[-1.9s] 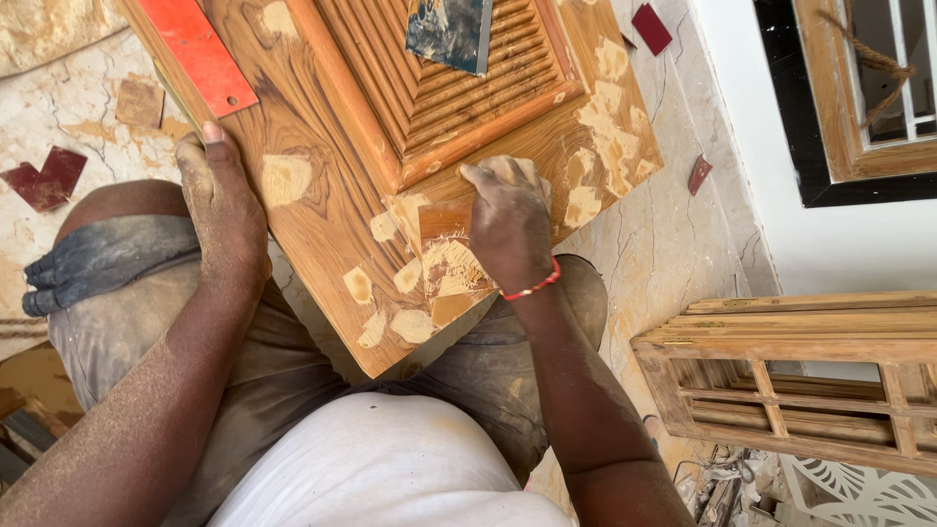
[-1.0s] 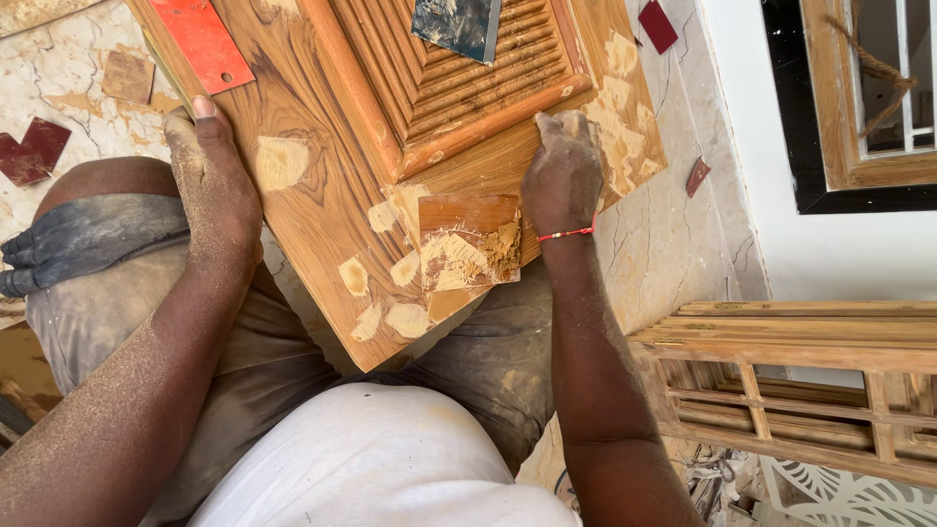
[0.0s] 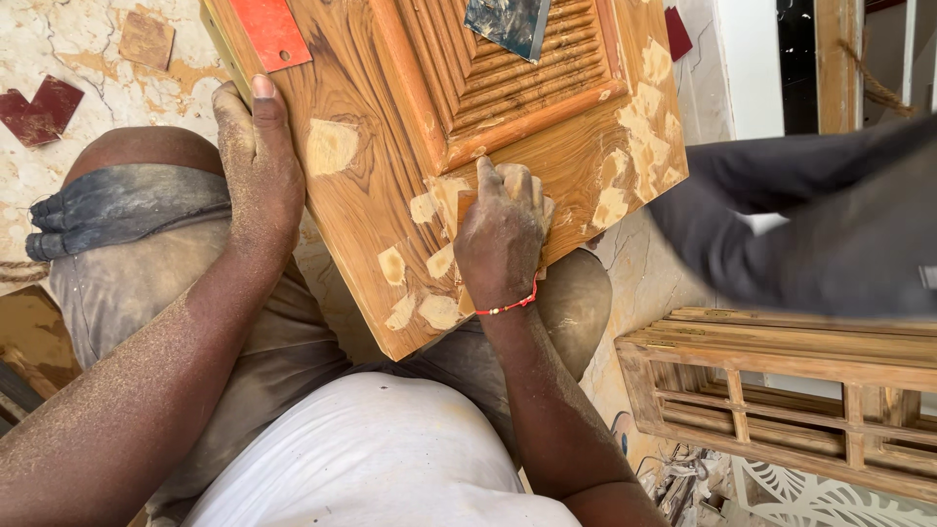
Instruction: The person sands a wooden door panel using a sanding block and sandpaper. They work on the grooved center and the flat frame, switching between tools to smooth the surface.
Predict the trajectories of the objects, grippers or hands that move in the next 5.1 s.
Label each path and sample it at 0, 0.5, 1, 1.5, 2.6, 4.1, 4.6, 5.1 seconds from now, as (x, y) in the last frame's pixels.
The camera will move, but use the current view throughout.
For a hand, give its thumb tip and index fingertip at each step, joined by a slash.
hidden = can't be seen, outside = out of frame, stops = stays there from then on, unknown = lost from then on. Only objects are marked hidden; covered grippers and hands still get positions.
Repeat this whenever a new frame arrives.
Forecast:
small beige lump of wood putty: (512, 179) (577, 152) (565, 161) (520, 193) (591, 177) (494, 146) (481, 166) (490, 146)
left hand: (259, 86)/(269, 91) (263, 91)/(271, 99) (267, 97)/(271, 100) (275, 99)/(271, 91) (279, 100)/(277, 99) (281, 88)/(275, 96) (275, 89)/(270, 90) (269, 81)/(278, 91)
right hand: (478, 197)/(487, 155) (554, 169)/(542, 144) (533, 176)/(531, 144) (482, 210)/(487, 171) (562, 187)/(554, 159) (490, 164)/(464, 147) (478, 183)/(455, 167) (478, 170)/(455, 150)

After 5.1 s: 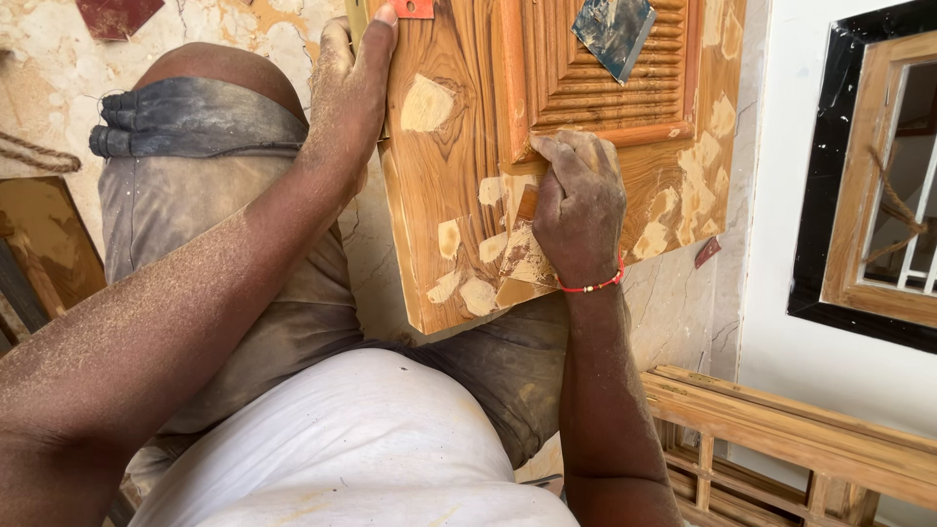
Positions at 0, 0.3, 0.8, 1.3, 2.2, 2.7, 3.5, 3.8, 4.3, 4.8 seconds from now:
small beige lump of wood putty: (574, 146) (578, 180) (558, 202) (576, 159) outside outside outside outside outside (523, 40)
left hand: (384, 24)/(376, 40) (388, 12)/(371, 18) (392, 2)/(389, 9) outside outside outside outside outside outside outside
right hand: (556, 167)/(539, 141) (559, 200)/(542, 170) (518, 209)/(530, 174) (566, 171)/(547, 147) outside outside outside outside outside (515, 68)/(495, 57)

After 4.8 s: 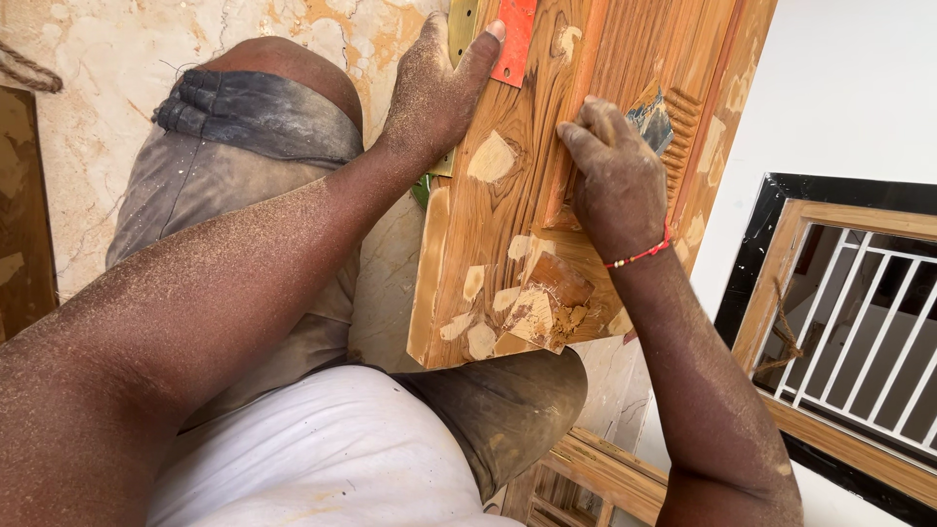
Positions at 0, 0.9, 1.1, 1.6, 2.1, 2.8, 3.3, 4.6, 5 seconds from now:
small beige lump of wood putty: (593, 122) (568, 223) (599, 190) (617, 91) (576, 178) outside outside outside outside
right hand: (579, 141)/(566, 128) (558, 241)/(549, 231) (596, 192)/(569, 191) (592, 102)/(578, 97) (564, 181)/(555, 172) outside outside outside outside

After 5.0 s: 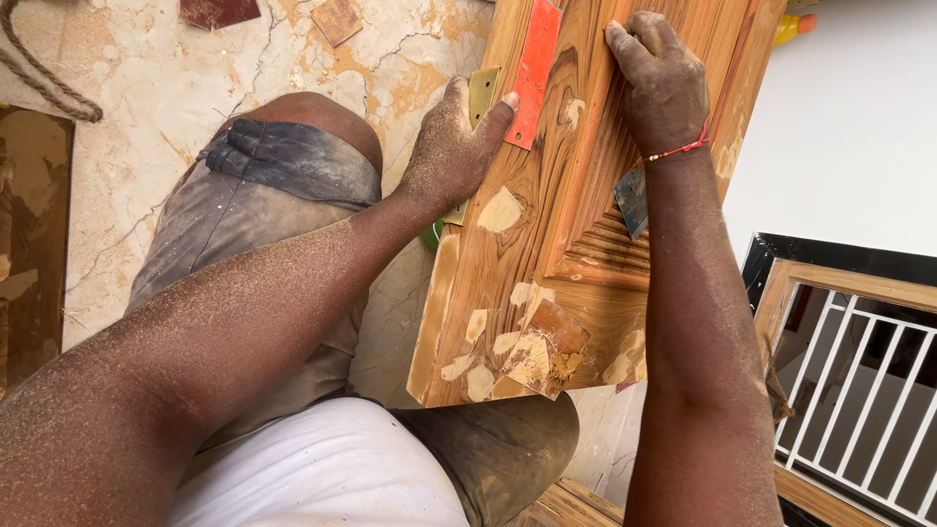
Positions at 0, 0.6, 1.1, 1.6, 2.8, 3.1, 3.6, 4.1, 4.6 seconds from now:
small beige lump of wood putty: (637, 34) (644, 43) (650, 51) (632, 135) (576, 291) (571, 296) (628, 181) (636, 105) outside
right hand: (632, 45)/(617, 33) (644, 28)/(616, 21) (633, 70)/(609, 55) (604, 154)/(585, 128) (557, 301)/(546, 267) (559, 314)/(542, 281) (625, 181)/(597, 181) (631, 116)/(601, 120) outside

